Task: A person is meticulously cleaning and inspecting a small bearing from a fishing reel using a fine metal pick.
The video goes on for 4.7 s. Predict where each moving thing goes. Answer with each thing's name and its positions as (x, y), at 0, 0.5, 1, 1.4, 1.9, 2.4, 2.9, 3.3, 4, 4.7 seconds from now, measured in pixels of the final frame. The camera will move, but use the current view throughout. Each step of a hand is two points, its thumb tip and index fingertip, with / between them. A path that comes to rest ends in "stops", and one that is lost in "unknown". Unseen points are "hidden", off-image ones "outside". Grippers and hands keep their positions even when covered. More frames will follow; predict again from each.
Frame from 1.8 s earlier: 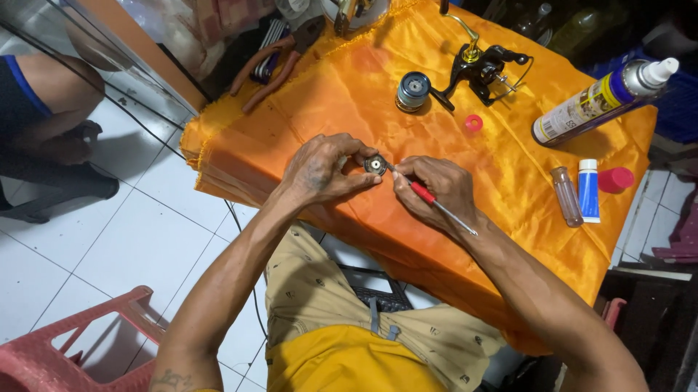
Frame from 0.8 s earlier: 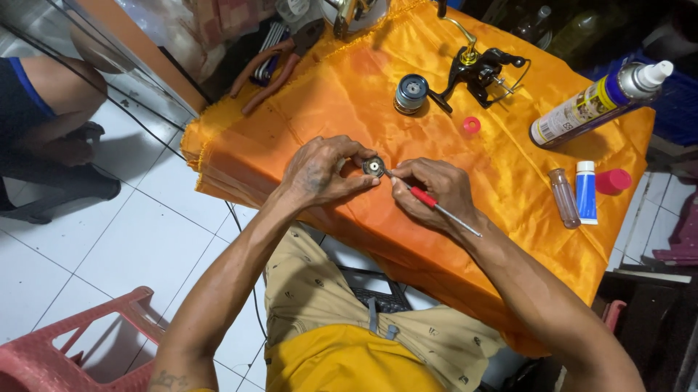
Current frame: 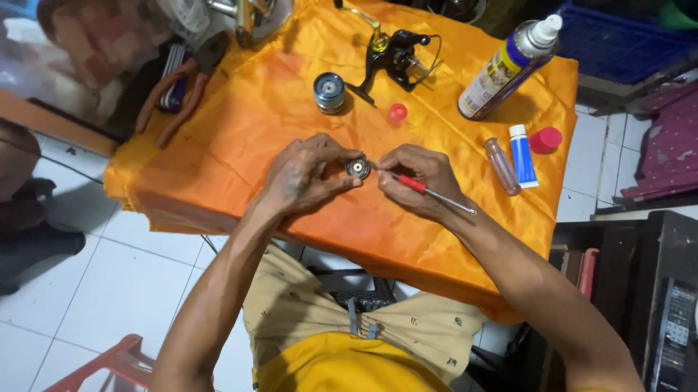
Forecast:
pen-like pick with red grip: (421, 188) (424, 190) (422, 195) (420, 195) (419, 198) (417, 198) (420, 195) (418, 201) (421, 203) (415, 209)
right hand: (379, 174)/(380, 171) (378, 176)/(383, 175) (377, 176)/(383, 176) (378, 175)/(382, 178) (374, 180)/(378, 179) (373, 182)/(379, 181) (376, 177)/(380, 175) (373, 180)/(378, 179) (377, 181)/(381, 182) (370, 190)/(374, 193)

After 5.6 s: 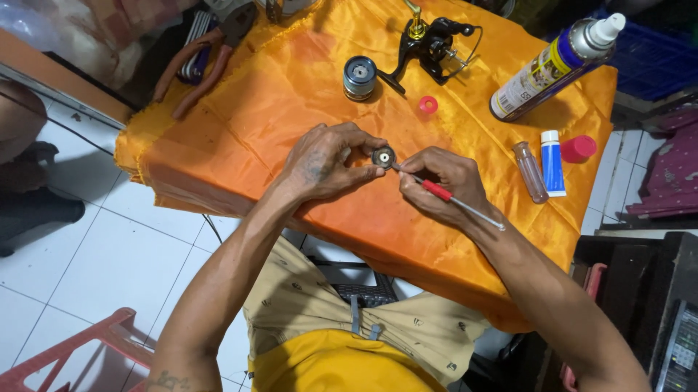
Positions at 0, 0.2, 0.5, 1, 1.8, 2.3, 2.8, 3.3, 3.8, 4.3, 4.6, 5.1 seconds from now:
pen-like pick with red grip: (446, 196) (457, 183) (451, 185) (444, 192) (443, 195) (447, 187) (450, 190) (449, 188) (446, 189) stops

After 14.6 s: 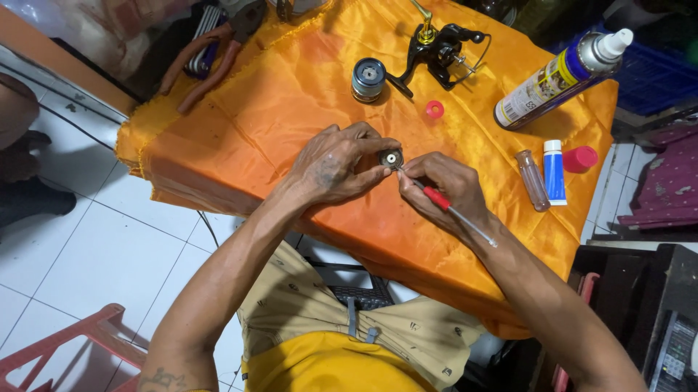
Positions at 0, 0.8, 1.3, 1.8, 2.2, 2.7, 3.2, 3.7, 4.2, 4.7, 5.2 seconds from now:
pen-like pick with red grip: (445, 205) (476, 178) (463, 186) (455, 190) (452, 192) (449, 197) (453, 192) (457, 191) (455, 188) (459, 190) (454, 196)
right hand: (400, 178)/(408, 178) (417, 161)/(425, 156) (409, 175)/(413, 168) (406, 177)/(408, 172) (406, 175)/(408, 168) (405, 180)/(405, 176) (408, 175)/(407, 172) (407, 176)/(408, 173) (404, 175)/(407, 170) (408, 175)/(411, 170) (406, 180)/(408, 175)

